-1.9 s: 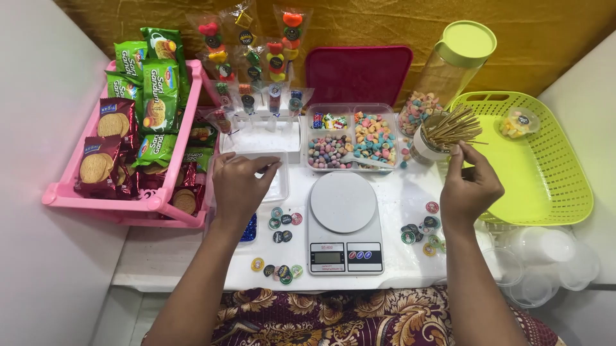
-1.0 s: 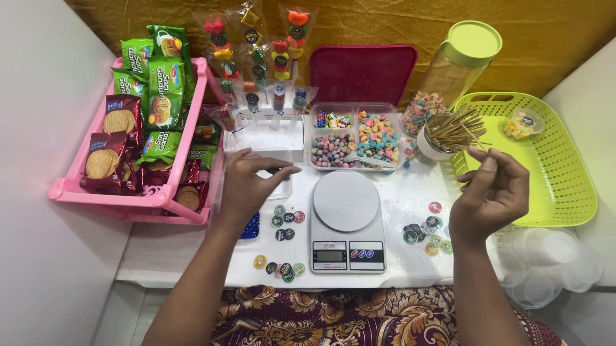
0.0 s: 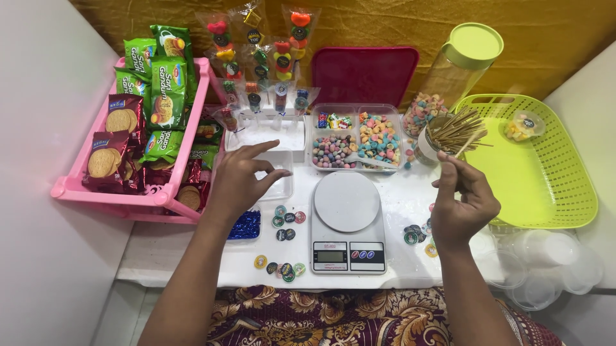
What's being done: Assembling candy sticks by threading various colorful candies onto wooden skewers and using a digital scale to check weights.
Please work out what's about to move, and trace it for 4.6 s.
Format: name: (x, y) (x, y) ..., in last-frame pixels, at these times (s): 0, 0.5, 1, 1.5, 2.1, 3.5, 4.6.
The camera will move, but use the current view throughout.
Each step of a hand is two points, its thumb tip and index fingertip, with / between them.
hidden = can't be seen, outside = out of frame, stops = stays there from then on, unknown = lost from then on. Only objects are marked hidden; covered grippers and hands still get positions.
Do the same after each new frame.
wooden skewer: (464, 147) (449, 160) (444, 151) (438, 146) (433, 144) (343, 195) (337, 201)
left hand: (286, 174)/(277, 176) (305, 172)/(309, 153) (337, 135)/(349, 121) (328, 124)/(333, 124) (329, 125)/(331, 125) (326, 162)/(324, 155) (319, 164)/(318, 159)
right hand: (450, 162)/(448, 159) (431, 174)/(452, 162) (423, 177)/(448, 148) (418, 178)/(437, 149) (413, 179)/(430, 151) (349, 227)/(337, 214) (347, 233)/(332, 220)

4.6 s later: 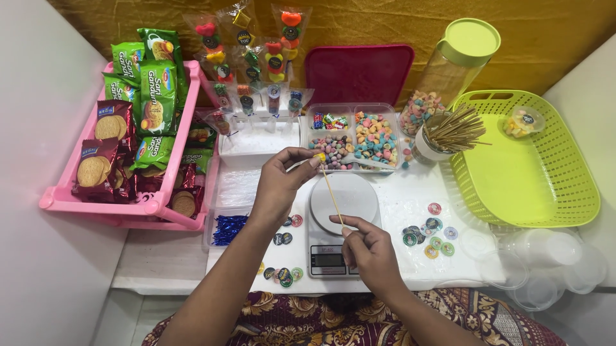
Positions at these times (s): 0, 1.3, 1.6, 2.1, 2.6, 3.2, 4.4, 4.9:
wooden skewer: (335, 200) (347, 191) (347, 192) (349, 197) (344, 195) (353, 200) (372, 199) (376, 190)
yellow dice-shaped candy: (321, 158) (349, 184) (348, 185) (350, 191) (345, 193) (355, 204) (373, 201) (378, 194)
left hand: (316, 163)/(315, 157) (340, 190)/(343, 181) (344, 193)/(341, 173) (345, 197)/(307, 138) (343, 198)/(321, 158) (350, 210)/(339, 171) (351, 193)/(351, 180) (335, 122)/(340, 121)
right hand: (345, 233)/(330, 220) (357, 223)/(339, 210) (356, 223)/(340, 208) (355, 224)/(340, 213) (352, 223)/(338, 213) (359, 214)/(343, 221) (375, 209)/(361, 225) (382, 200)/(364, 220)

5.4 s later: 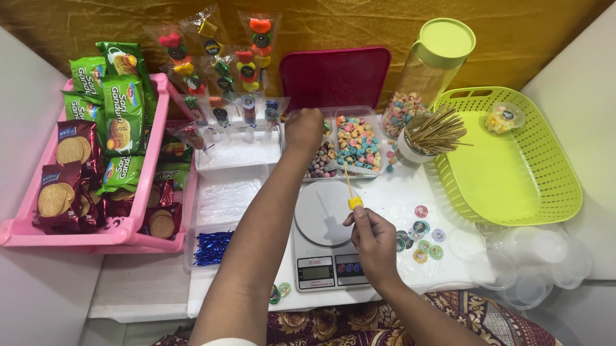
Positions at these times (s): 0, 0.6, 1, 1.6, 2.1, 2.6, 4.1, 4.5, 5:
wooden skewer: (353, 198) (353, 199) (336, 209) (328, 216) stops
yellow dice-shaped candy: (355, 203) (354, 202) (337, 213) (330, 220) stops
left hand: (311, 128)/(312, 128) (322, 148)/(321, 139) (306, 187)/(304, 174) (300, 188)/(303, 177) (298, 187)/(301, 176) (300, 188)/(302, 178) (300, 184)/(303, 178) stops
right hand: (358, 212)/(344, 227) (357, 212)/(343, 228) (341, 222)/(329, 240) (334, 229)/(325, 247) (332, 231)/(323, 250) stops

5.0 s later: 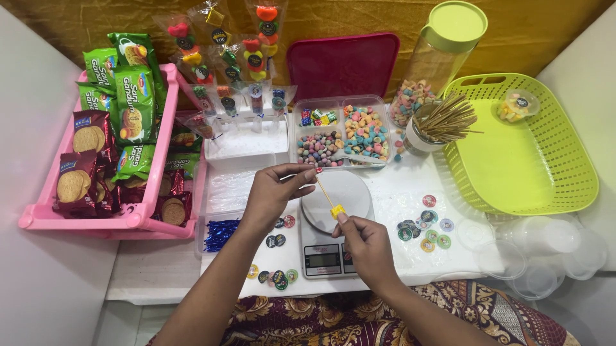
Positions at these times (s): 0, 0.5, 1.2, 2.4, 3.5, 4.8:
wooden skewer: (336, 208) (337, 207) (338, 210) (348, 206) (349, 205) (357, 198)
yellow dice-shaped candy: (338, 211) (339, 210) (340, 212) (349, 208) (352, 211) (359, 204)
red dice-shaped candy: (318, 169) (318, 171) (319, 176) (338, 184) (348, 201) (356, 194)
left hand: (311, 175)/(313, 171) (312, 175)/(313, 172) (315, 183)/(316, 175) (334, 199)/(338, 188) (341, 206)/(350, 192) (316, 117)/(319, 114)
right hand: (342, 219)/(333, 241) (343, 217)/(334, 240) (345, 216)/(335, 240) (354, 216)/(342, 235) (355, 220)/(343, 237) (363, 212)/(349, 230)

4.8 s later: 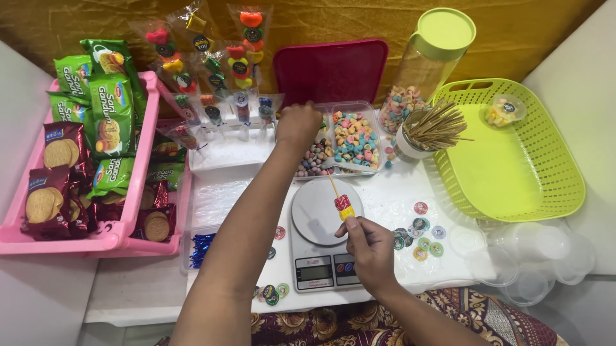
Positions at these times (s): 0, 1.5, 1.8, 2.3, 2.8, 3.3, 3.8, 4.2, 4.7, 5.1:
green dice-shaped candy: hidden (318, 171) (319, 169) (318, 170) (318, 172) (316, 172) (315, 173) (322, 180) (323, 181) (333, 196)
left hand: (303, 124)/(305, 121) (312, 180)/(318, 166) (313, 176)/(319, 163) (311, 175)/(316, 165) (313, 177)/(318, 168) (313, 176)/(315, 167) (314, 180)/(316, 168) (322, 188)/(322, 174) (319, 182)/(320, 152) (328, 196)/(333, 180)

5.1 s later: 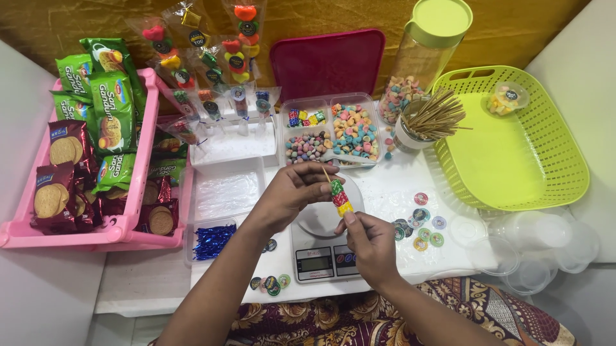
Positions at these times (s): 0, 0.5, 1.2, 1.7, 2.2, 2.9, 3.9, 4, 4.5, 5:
wooden skewer: (342, 202) (354, 195) (361, 188) (359, 188) (357, 189) (352, 190) (337, 196) stops
yellow dice-shaped candy: (346, 209) (357, 202) (363, 194) (361, 194) (359, 196) (354, 196) (339, 203) stops
red dice-shaped candy: (341, 199) (352, 192) (359, 184) (358, 184) (355, 185) (350, 186) (335, 193) stops
green dice-shaped candy: (336, 188) (349, 181) (356, 173) (354, 173) (352, 174) (347, 176) (330, 182) stops
blue dice-shaped candy: hidden hidden hidden hidden hidden (325, 141) (315, 155) stops
left hand: (330, 189)/(336, 173) (311, 158)/(323, 150) (302, 116)/(309, 115) (298, 119)/(296, 114) (296, 120)/(294, 118) (318, 147)/(322, 139) (304, 160)/(314, 149) stops
right hand: (349, 218)/(338, 236) (359, 211)/(345, 227) (367, 202)/(351, 220) (365, 202)/(350, 219) (363, 203)/(349, 220) (358, 204)/(345, 223) (346, 210)/(332, 230) stops

